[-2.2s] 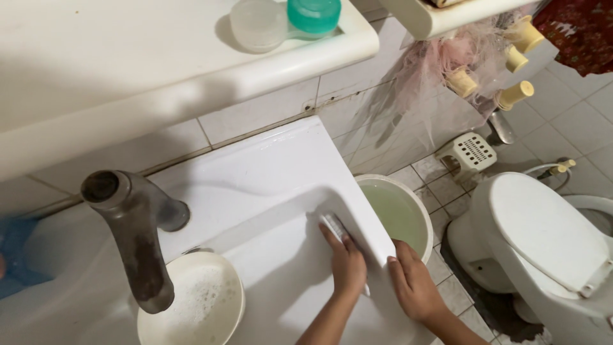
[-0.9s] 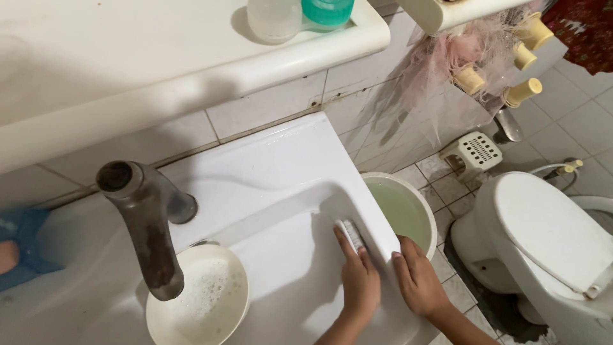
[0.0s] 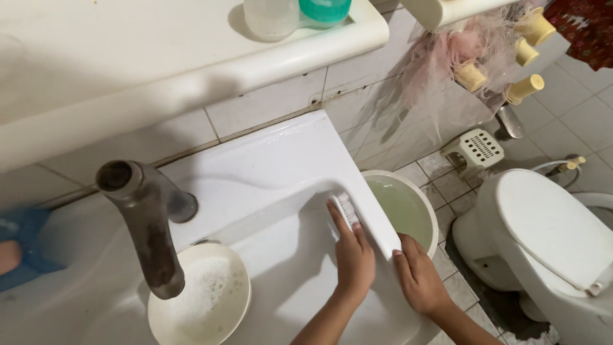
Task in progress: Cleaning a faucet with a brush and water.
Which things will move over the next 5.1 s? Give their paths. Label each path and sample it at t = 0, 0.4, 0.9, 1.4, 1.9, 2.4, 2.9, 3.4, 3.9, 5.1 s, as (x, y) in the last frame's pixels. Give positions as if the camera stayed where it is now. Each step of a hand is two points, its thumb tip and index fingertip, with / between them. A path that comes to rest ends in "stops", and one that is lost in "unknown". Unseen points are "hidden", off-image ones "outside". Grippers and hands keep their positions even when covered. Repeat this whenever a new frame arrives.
white scrub brush with purple and white bristles: (353, 226) (354, 231) (353, 235) (352, 235) (352, 236) (353, 231) (353, 231) (356, 245) (372, 274) (375, 258)
left hand: (357, 226)/(327, 203) (359, 232)/(329, 211) (358, 233)/(328, 214) (356, 232)/(328, 216) (357, 234)/(329, 217) (357, 229)/(328, 211) (358, 229)/(328, 209) (359, 245)/(333, 229) (377, 269)/(348, 258) (374, 251)/(368, 246)
right hand: (398, 251)/(394, 237) (397, 250)/(394, 236) (398, 251)/(394, 237) (398, 250)/(394, 236) (397, 250)/(393, 234) (398, 250)/(393, 234) (397, 250)/(393, 237) (397, 249)/(392, 235) (397, 250)/(392, 238) (410, 257)/(404, 235)

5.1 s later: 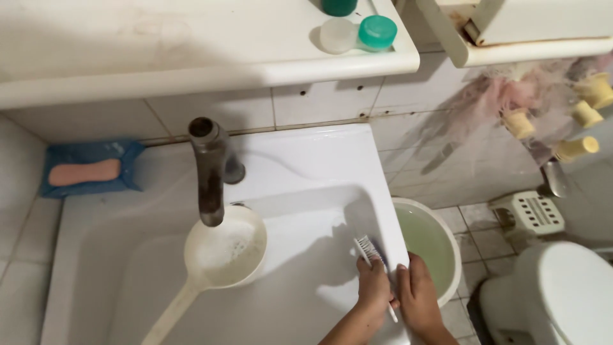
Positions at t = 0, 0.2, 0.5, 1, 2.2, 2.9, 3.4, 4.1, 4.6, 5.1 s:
white scrub brush with purple and white bristles: (374, 265) (373, 261) (364, 268) (341, 279) (177, 253) (217, 235) (211, 259) (300, 237) (345, 202) (343, 196)
left hand: (374, 257)/(371, 254) (373, 255)/(381, 265) (358, 260)/(368, 269) (334, 275)/(355, 278) (163, 335)/(192, 320) (153, 331)/(183, 318) (173, 328)/(200, 319) (223, 313)/(244, 306) (251, 296)/(268, 292) (321, 240)/(323, 232)
right hand: (403, 266)/(403, 247) (400, 264)/(402, 251) (401, 274)/(417, 253) (357, 300)/(347, 292) (207, 267)/(196, 253) (232, 241)/(234, 236) (226, 255)/(227, 269) (327, 254)/(321, 242) (366, 204)/(351, 194) (352, 194)/(357, 189)

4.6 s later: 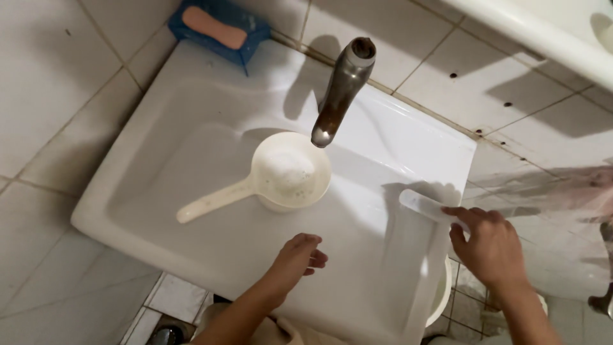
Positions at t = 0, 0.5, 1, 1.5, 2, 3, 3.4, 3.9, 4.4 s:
white scrub brush with purple and white bristles: (437, 211) (438, 205) (423, 207) (428, 201) (420, 197) (413, 200) (424, 193) (425, 191) (410, 200)
left hand: (313, 239)/(322, 244) (395, 230)/(390, 223) (415, 211)/(421, 218) (420, 211)/(428, 213) (417, 205)/(424, 207) (412, 210)/(417, 205) (424, 210)/(427, 202) (426, 211)/(428, 197) (415, 207)/(417, 204)
right hand: (459, 224)/(447, 208) (450, 209)/(455, 206) (434, 209)/(439, 209) (438, 205)/(443, 204) (431, 195)/(437, 201) (424, 204)/(431, 200) (440, 196)/(444, 196) (437, 197)/(443, 192) (421, 203)/(426, 199)

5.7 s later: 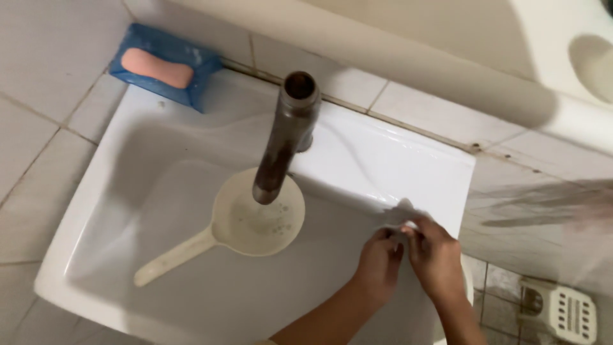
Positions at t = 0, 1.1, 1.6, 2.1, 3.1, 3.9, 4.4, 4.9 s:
white scrub brush with purple and white bristles: (400, 230) (400, 228) (404, 220) (388, 226) (387, 218) (381, 219) (386, 211) (373, 212)
left hand: (399, 241)/(401, 228) (399, 248)/(401, 227) (407, 238)/(406, 222) (382, 237)/(385, 227) (388, 238)/(390, 218) (382, 235)/(381, 217) (385, 222)/(388, 209) (370, 223)/(372, 211)
right hand: (407, 230)/(411, 221) (413, 229)/(413, 222) (419, 219)/(420, 212) (396, 227)/(400, 219) (399, 220)/(401, 213) (389, 220)/(391, 213) (394, 210)/(395, 204) (379, 215)/(384, 210)

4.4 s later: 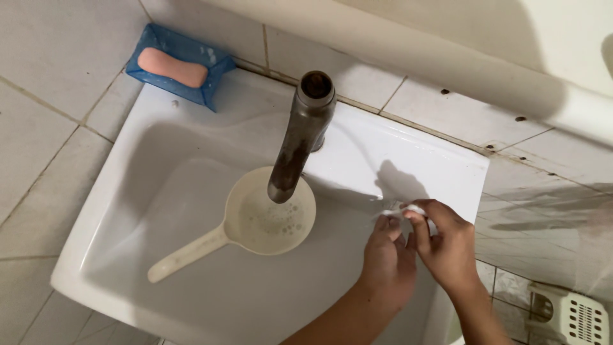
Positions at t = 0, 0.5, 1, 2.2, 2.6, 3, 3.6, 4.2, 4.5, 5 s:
white scrub brush with purple and white bristles: (398, 211) (385, 213) (379, 217) (374, 218) (399, 216) (381, 221) (376, 217) (380, 217) (369, 211) (376, 217)
left hand: (398, 222)/(401, 210) (381, 223)/(384, 211) (376, 224)/(380, 215) (369, 210)/(372, 217) (391, 206)/(399, 213) (375, 211)/(379, 216) (371, 204)/(373, 210) (374, 207)/(374, 209) (360, 202)/(368, 200) (369, 207)/(373, 213)
right hand: (407, 211)/(408, 204) (392, 215)/(396, 210) (387, 217)/(390, 214) (433, 217)/(464, 187) stops

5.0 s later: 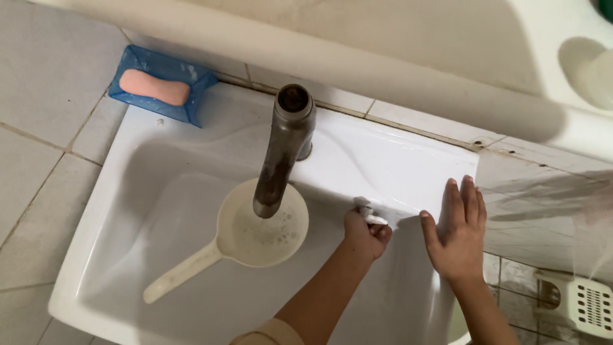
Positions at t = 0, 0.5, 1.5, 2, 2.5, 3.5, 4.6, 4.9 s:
white scrub brush with purple and white bristles: (372, 217) (389, 220) (375, 222) (404, 231) (386, 228) (357, 220) (357, 261) (370, 257)
left hand: (363, 206)/(368, 213) (373, 212)/(385, 211) (363, 210)/(371, 214) (393, 217)/(399, 221) (375, 217)/(382, 222) (345, 210)/(354, 206) (343, 235)/(367, 247) (345, 255)/(355, 254)
right hand: (424, 214)/(454, 181) (425, 215)/(454, 182) (445, 216)/(451, 184) (453, 217)/(450, 187) (454, 218)/(452, 189) (450, 220)/(452, 191) (369, 272)/(355, 275) (373, 282)/(368, 275)

